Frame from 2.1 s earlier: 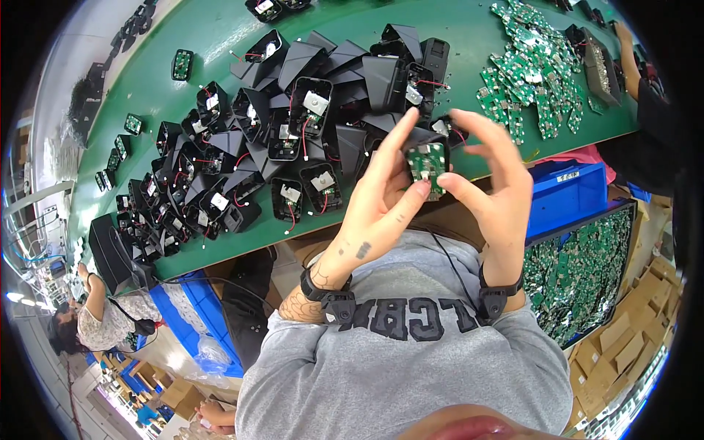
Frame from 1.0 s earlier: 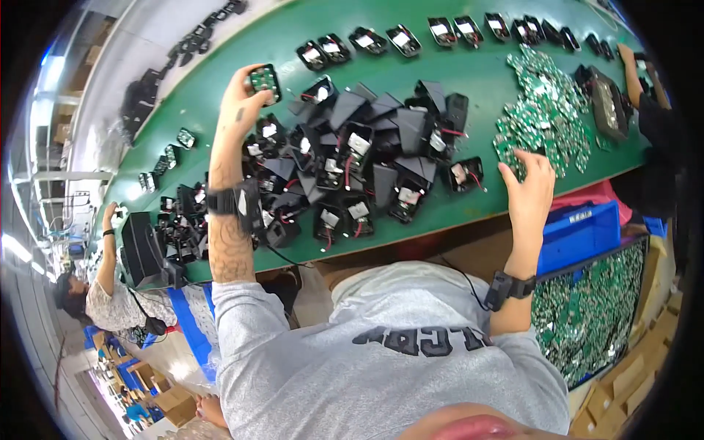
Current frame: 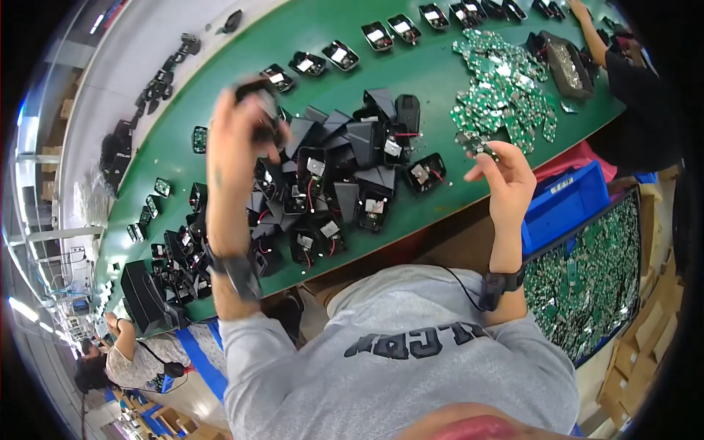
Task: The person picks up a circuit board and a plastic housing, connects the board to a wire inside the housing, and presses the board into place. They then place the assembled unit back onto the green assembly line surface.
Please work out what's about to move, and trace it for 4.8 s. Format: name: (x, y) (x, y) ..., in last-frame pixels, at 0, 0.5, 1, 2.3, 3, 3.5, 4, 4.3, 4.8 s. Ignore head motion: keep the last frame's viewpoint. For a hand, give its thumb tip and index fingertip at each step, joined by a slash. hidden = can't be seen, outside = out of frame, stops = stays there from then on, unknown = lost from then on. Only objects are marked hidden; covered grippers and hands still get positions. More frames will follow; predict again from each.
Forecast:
black plastic housing: (219, 135) (214, 150) stops
green circuit board: (218, 135) (212, 150) stops
black plastic housing: (260, 110) (403, 213) (404, 206) (394, 199) (386, 203) stops
green circuit board: (476, 145) (430, 223) (411, 213) (407, 188) (411, 185) (409, 185) (413, 192) (413, 195) (415, 201)
left hand: (266, 104)/(272, 88) (394, 203)/(401, 182) (399, 202)/(405, 179) (409, 205)/(388, 174) (401, 202)/(394, 173) (402, 203)/(390, 178) (406, 206)/(399, 184) (407, 209)/(401, 187) (409, 213)/(410, 190)
right hand: (478, 159)/(481, 148) (440, 211)/(438, 184) (425, 207)/(428, 181) (419, 199)/(419, 190) (415, 202)/(413, 196) (411, 203)/(406, 196) (414, 205)/(407, 203) (415, 206)/(406, 203) (419, 212)/(407, 209)

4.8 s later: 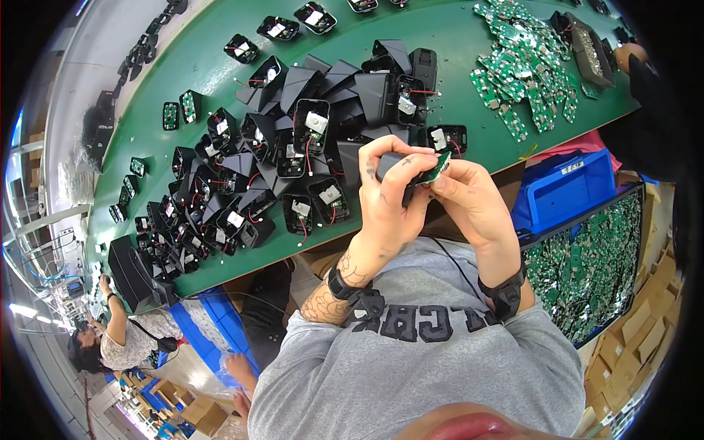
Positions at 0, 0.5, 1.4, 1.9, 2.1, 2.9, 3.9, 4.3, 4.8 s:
black plastic housing: (398, 173) (400, 174) (403, 173) (417, 173) (418, 171) (427, 166) (246, 87) (225, 93) (200, 102)
green circuit board: (433, 168) (432, 167) (435, 175) (433, 181) (439, 186) (430, 172) (246, 87) (225, 93) (199, 102)
black plastic housing: (241, 48) (241, 48) (241, 48) (241, 48) (241, 48) (241, 48) (241, 48) (241, 48) (183, 44)
green circuit board: hidden hidden hidden hidden hidden hidden hidden (483, 110) (503, 122)
left hand: (424, 181)/(432, 156) (422, 181)/(425, 156) (421, 196)/(408, 136) (419, 207)/(418, 129) (421, 189)/(419, 132) (432, 195)/(411, 126) (262, 103)/(242, 72) (199, 85)/(186, 85) (218, 53)/(214, 47)
right hand: (439, 181)/(423, 176) (431, 180)/(426, 172) (454, 163)/(447, 158) (451, 171)/(450, 153) (452, 176)/(450, 157) (443, 166)/(445, 134) (492, 109)/(493, 99) (488, 124)/(496, 109) (507, 133)/(509, 127)

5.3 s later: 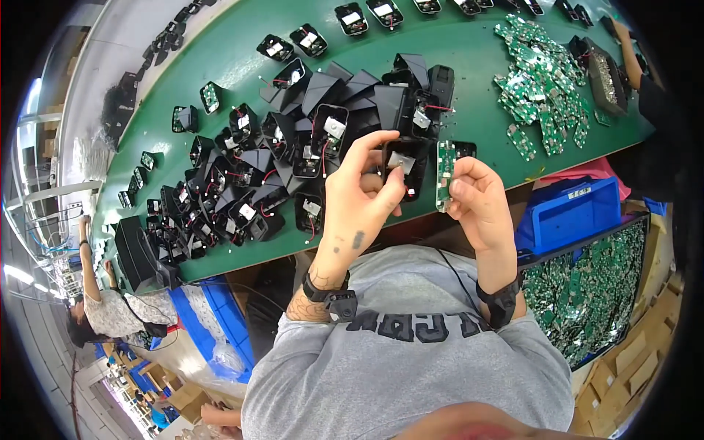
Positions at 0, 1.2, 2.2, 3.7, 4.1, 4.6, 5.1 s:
black plastic housing: (404, 168) (407, 165) (412, 167) (403, 173) (413, 177) (420, 186) (424, 181)
green circuit board: (444, 176) (418, 183) (403, 180) (404, 185) (412, 184) (447, 186) (426, 198)
left hand: (398, 173)/(393, 135) (408, 178)/(394, 134) (421, 189)/(402, 133) (416, 185)/(408, 146) (430, 203)/(414, 141) (427, 209)/(418, 147) (425, 193)/(421, 144)
right hand: (450, 187)/(450, 173) (432, 191)/(439, 176) (430, 189)/(429, 179) (416, 190)/(422, 182) (436, 184)/(440, 175) (461, 172)/(456, 172) (443, 189)/(446, 181)

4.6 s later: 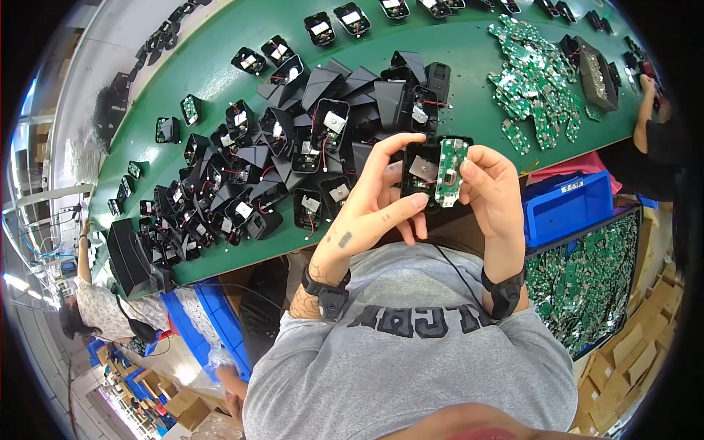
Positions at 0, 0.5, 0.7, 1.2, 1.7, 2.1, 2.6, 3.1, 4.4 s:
black plastic housing: (422, 174) (425, 170) (428, 170) (429, 168) (443, 176) (455, 174) (213, 68) hidden (167, 113)
green circuit board: (450, 173) (430, 184) (429, 177) (431, 173) (441, 175) (451, 178) (210, 69) hidden (165, 113)
left hand: (428, 199)/(416, 139) (424, 184)/(420, 136) (426, 192)/(418, 138) (431, 196)/(418, 135) (432, 191)/(433, 149) (431, 192)/(434, 158) (227, 86)/(210, 58) (227, 65)/(208, 59) (438, 231)/(467, 291)
right hand: (459, 163)/(454, 163) (442, 180)/(445, 172) (441, 173)/(450, 159) (441, 176)/(447, 154) (441, 178)/(438, 138) (437, 185)/(438, 147) (511, 152)/(521, 139) (504, 146)/(514, 135) (446, 268)/(417, 327)

